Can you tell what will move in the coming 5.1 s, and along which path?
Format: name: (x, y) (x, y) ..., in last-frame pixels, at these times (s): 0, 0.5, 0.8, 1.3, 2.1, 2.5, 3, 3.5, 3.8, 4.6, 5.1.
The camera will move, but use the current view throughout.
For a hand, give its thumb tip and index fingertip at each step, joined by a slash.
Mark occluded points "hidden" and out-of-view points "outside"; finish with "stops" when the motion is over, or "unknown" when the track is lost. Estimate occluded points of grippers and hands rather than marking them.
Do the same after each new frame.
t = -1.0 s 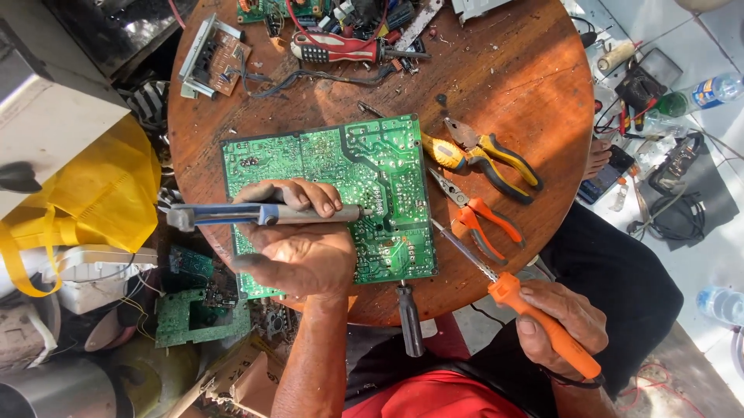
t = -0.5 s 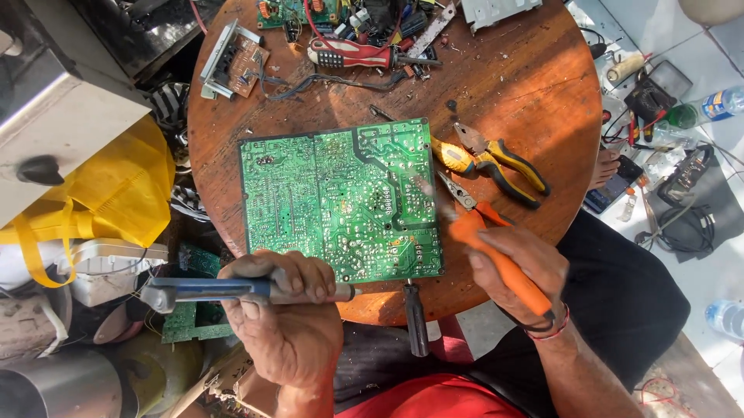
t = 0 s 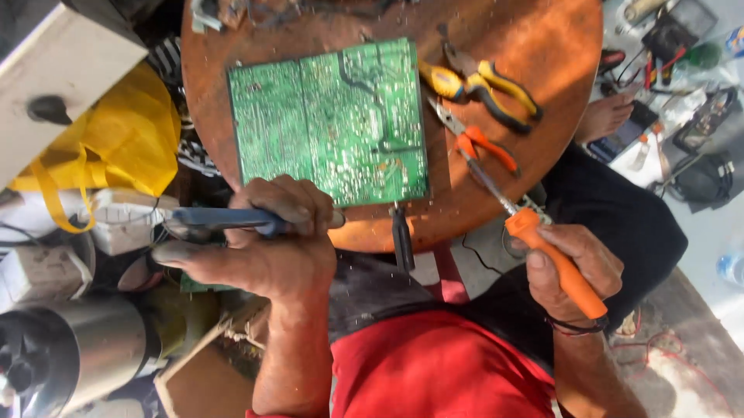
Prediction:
blue and grey desoldering pump: (253, 219) (324, 171) (342, 142) (341, 159) (249, 237) (234, 234) (247, 281) (338, 255) (392, 242) (456, 274) (445, 292)
orange-handled soldering iron: (535, 236) (555, 263) (564, 264) (563, 276) (549, 287) (533, 288) (508, 263) (556, 235) (559, 228) (561, 239) (545, 254)
large green circuit board: (329, 128) (329, 128) (329, 128) (329, 128) (329, 128) (329, 128) (329, 128) (329, 128) (331, 135) (354, 164) (354, 163)
left hand: (173, 263)/(301, 226) (323, 179)/(313, 154) (398, 155)/(333, 109) (339, 157)/(340, 121) (162, 241)/(242, 227) (190, 229)/(203, 212) (225, 273)/(244, 249) (370, 246)/(369, 239) (410, 252)/(402, 218) (464, 282)/(454, 252) (444, 295)/(444, 249)
right hand: (534, 254)/(542, 233) (562, 283)/(564, 264) (571, 280)/(574, 263) (569, 291)/(574, 276) (555, 306)/(558, 283) (537, 307)/(545, 286) (504, 283)/(517, 264) (600, 235)/(567, 236) (604, 227)/(568, 225) (602, 253)/(580, 238) (560, 309)/(568, 262)

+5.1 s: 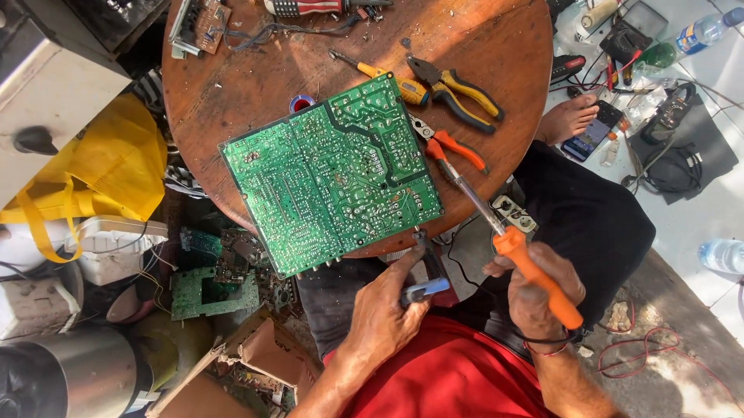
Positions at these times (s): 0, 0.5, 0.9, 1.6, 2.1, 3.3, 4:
blue and grey desoldering pump: (423, 291) (233, 204) (272, 146) (272, 151) (274, 149) (288, 146) (301, 143)
orange-handled soldering iron: (513, 246) (476, 237) (459, 233) (454, 220) (463, 203) (474, 175) (473, 174)
left hand: (423, 294)/(420, 249) (197, 202)/(222, 189) (276, 143)/(268, 136) (281, 153)/(267, 138) (289, 154)/(271, 134) (305, 144)/(285, 127) (316, 142)/(302, 123)
right hand: (530, 297)/(535, 252) (474, 268)/(490, 243) (460, 257)/(474, 233) (461, 240)/(465, 219) (477, 215)/(474, 200) (490, 178)/(482, 169) (489, 178)/(480, 169)

